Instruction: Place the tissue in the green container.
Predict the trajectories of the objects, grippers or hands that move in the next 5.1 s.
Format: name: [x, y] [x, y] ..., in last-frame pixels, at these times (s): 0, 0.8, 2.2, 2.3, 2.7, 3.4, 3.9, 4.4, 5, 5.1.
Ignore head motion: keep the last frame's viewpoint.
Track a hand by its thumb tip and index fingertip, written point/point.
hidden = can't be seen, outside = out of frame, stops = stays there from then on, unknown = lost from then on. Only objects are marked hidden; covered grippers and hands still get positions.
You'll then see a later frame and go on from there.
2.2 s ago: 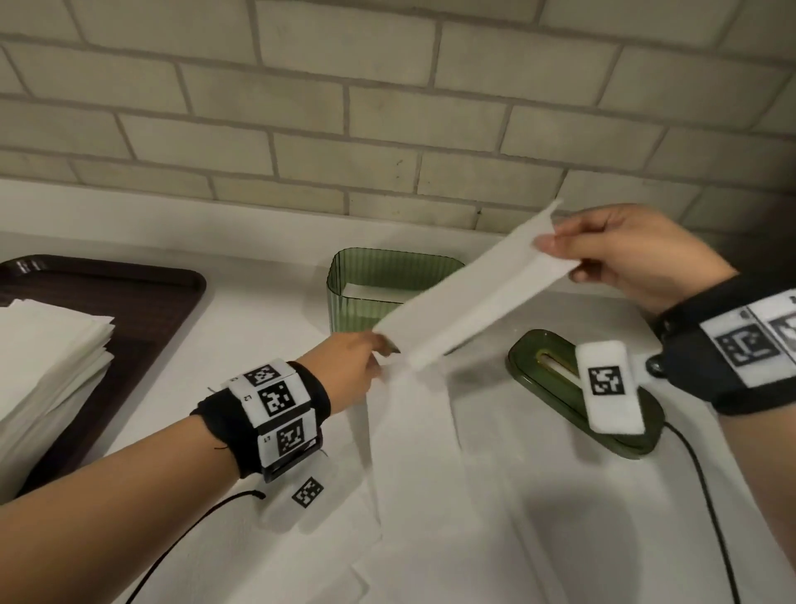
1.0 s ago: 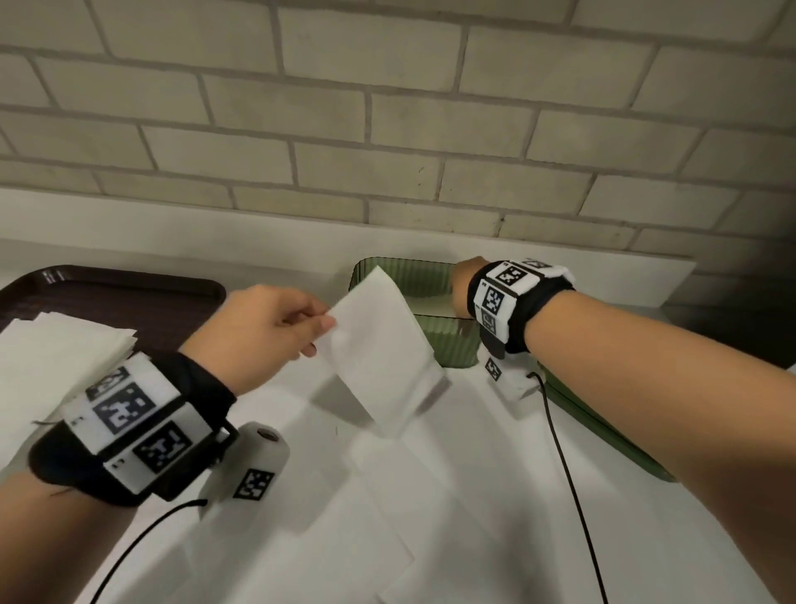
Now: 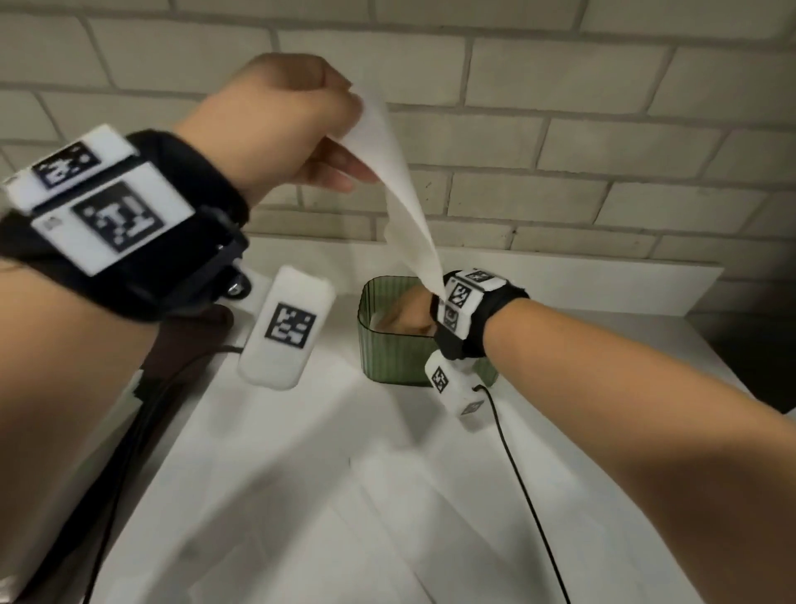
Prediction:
white folded tissue: [398, 187] [447, 301] [473, 349] [473, 349] [473, 349] [473, 349] [473, 349] [473, 349] [473, 349] hidden
white folded tissue: hidden [446, 455] [502, 467] [503, 463] [464, 436] [410, 442] [415, 419] [442, 408] [443, 381] [444, 350]
left hand: [354, 103]/[364, 112] [381, 287]/[365, 304] [480, 435]/[463, 430] [472, 425]/[463, 415] [438, 415]/[428, 411] [360, 466]/[344, 383] [343, 383]/[350, 359] [369, 369]/[389, 379] [381, 324]/[371, 316] [387, 308]/[372, 293]
right hand: [384, 331]/[388, 321] [471, 279]/[477, 257] [547, 394]/[544, 408] [576, 390]/[560, 423] [590, 390]/[512, 432] [459, 415]/[428, 385] [474, 395]/[457, 375] [497, 392]/[481, 367] [498, 368]/[496, 349] [497, 336]/[503, 301]

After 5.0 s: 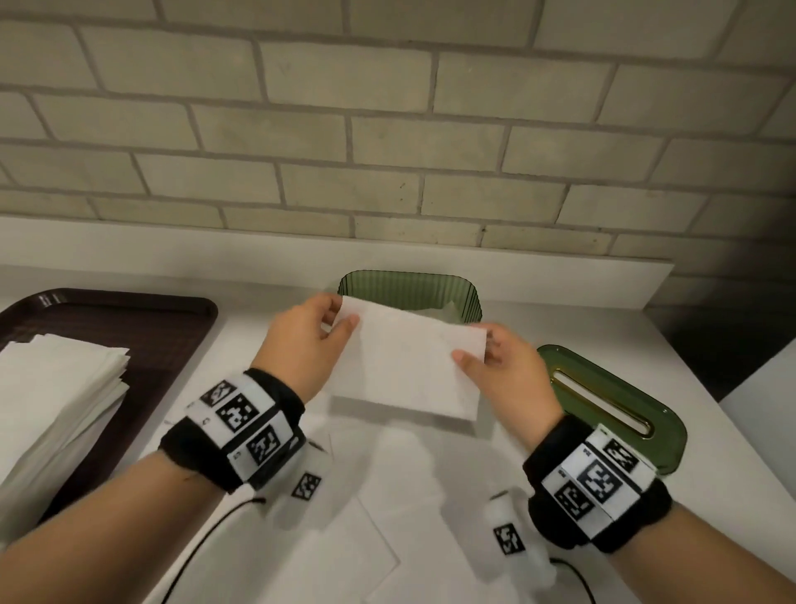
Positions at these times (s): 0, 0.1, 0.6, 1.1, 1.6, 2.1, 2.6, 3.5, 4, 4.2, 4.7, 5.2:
white folded tissue: [408, 361] [409, 334] [407, 297] [409, 315] [409, 315] [409, 315] hidden hidden hidden hidden hidden hidden
white folded tissue: hidden hidden [419, 434] [419, 434] [419, 434] [420, 394] [416, 287] [405, 305] [368, 314] [365, 316] [365, 316] hidden
white folded tissue: hidden hidden hidden hidden hidden hidden hidden [294, 572] outside [291, 532] [430, 267] [403, 308]
white folded tissue: hidden hidden hidden hidden hidden hidden hidden hidden hidden hidden [292, 549] [296, 520]
left hand: [352, 310]/[344, 304] [358, 296]/[346, 283] [364, 276]/[359, 256] [391, 293]/[379, 269] [405, 464]/[394, 413] [411, 362]/[402, 356] [395, 258]/[397, 248] [400, 267]/[387, 253] [344, 285]/[343, 278] [291, 360]/[292, 348] [295, 506]/[281, 439] [287, 503]/[275, 458]
right hand: [459, 350]/[457, 333] [458, 321]/[464, 289] [457, 287]/[451, 273] [449, 299]/[443, 287] [471, 405]/[468, 395] [456, 416]/[465, 407] [451, 293]/[468, 273] [305, 531]/[314, 493] [293, 539]/[305, 510] [341, 455]/[345, 439] [470, 259]/[470, 257] [436, 301]/[456, 295]

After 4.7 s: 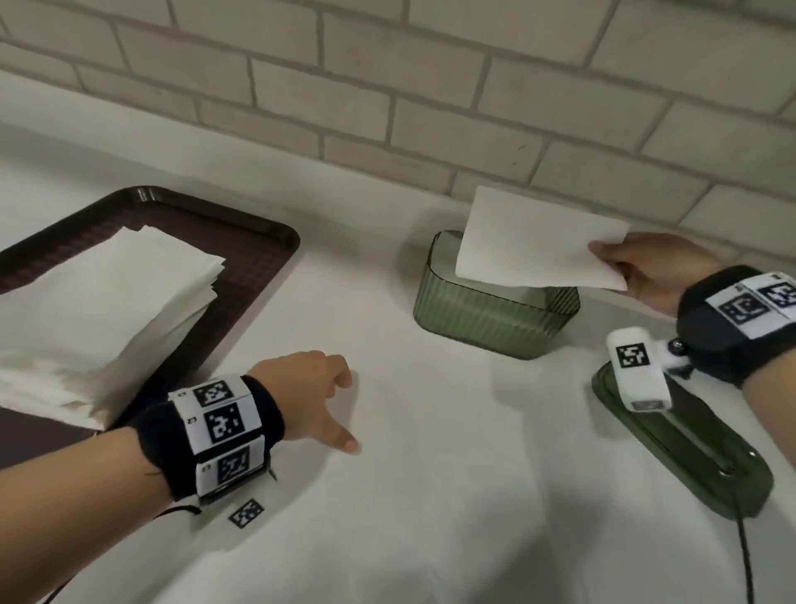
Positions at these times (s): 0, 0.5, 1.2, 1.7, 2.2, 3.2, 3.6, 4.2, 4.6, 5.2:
white folded tissue: [542, 243] [495, 280] [448, 290] [461, 282] [489, 288] hidden hidden hidden hidden hidden
white folded tissue: [354, 486] [361, 460] [370, 453] [399, 332] [504, 226] [515, 277] [532, 287] [529, 294] stops
white folded tissue: hidden hidden hidden hidden hidden [373, 498] [347, 516] [427, 538] [552, 456] [594, 283]
left hand: [365, 448]/[353, 381] [354, 443]/[347, 398] [362, 425]/[345, 395] [374, 280]/[357, 285] [432, 201]/[428, 207] [454, 246]/[434, 241] [455, 265]/[451, 264] [460, 293]/[446, 290] [374, 458]/[379, 406] [377, 474]/[372, 440]
right hand: [587, 244]/[581, 242] [529, 281]/[548, 280] [439, 274]/[442, 260] [489, 292]/[487, 268] [562, 285]/[564, 287] [428, 523]/[393, 509] [411, 578]/[395, 562] [465, 553]/[471, 546] [588, 428]/[564, 424] [626, 267]/[609, 228]

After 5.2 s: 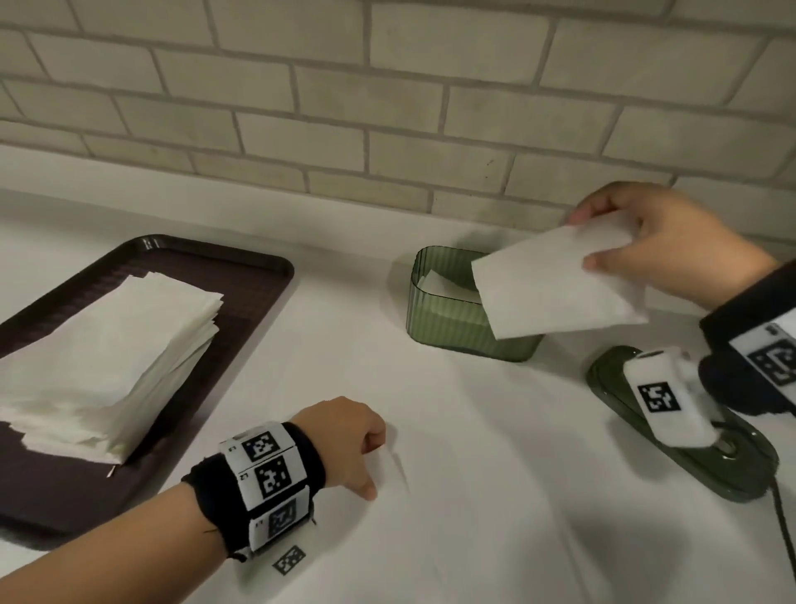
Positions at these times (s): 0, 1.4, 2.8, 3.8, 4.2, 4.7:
white folded tissue: [560, 281] [484, 291] [483, 294] hidden hidden hidden
white folded tissue: [373, 511] [419, 359] [489, 248] [481, 296] [473, 305] [473, 303]
left hand: [378, 485]/[371, 452] [419, 311]/[402, 316] [450, 220]/[431, 224] [461, 306]/[461, 287] unknown
right hand: [589, 264]/[568, 229] [536, 278]/[521, 266] [525, 260]/[543, 246] [503, 300]/[496, 287] [502, 316]/[496, 307] unknown

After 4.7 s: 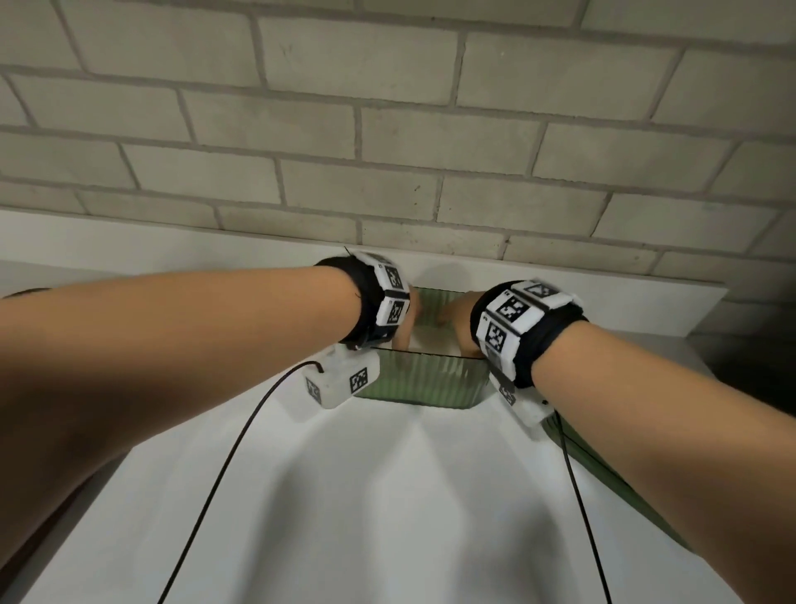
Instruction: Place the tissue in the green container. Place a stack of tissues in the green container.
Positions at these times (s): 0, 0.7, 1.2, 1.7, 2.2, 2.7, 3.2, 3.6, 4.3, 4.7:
stack of white tissues: outside outside outside outside outside [35, 458] [22, 445] [14, 434] [381, 502] [385, 457]

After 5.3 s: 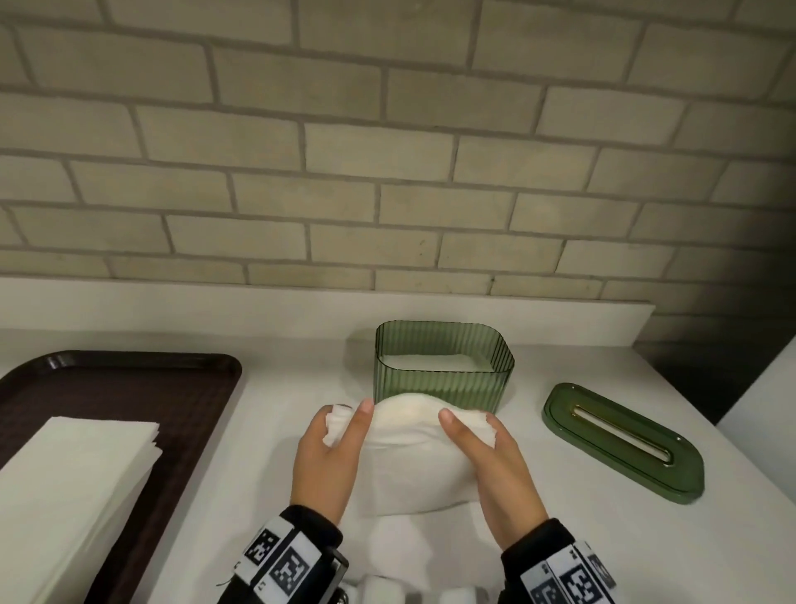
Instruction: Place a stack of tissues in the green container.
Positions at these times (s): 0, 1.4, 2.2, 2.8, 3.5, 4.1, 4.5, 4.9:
stack of white tissues: [410, 451] [413, 480] [414, 468] [407, 472] [420, 511] [408, 526] [407, 525] [407, 520]
left hand: [366, 397]/[365, 422] [377, 427]/[365, 431] [378, 488]/[368, 407] [375, 482]/[366, 423] [398, 522]/[408, 471] [406, 493]/[401, 472] [405, 507]/[404, 439] [391, 513]/[404, 447]
right hand: [444, 421]/[465, 409] [451, 426]/[454, 436] [462, 472]/[465, 425] [468, 492]/[449, 443] [460, 527]/[443, 483] [434, 546]/[436, 500] [438, 506]/[453, 492] [402, 522]/[411, 464]

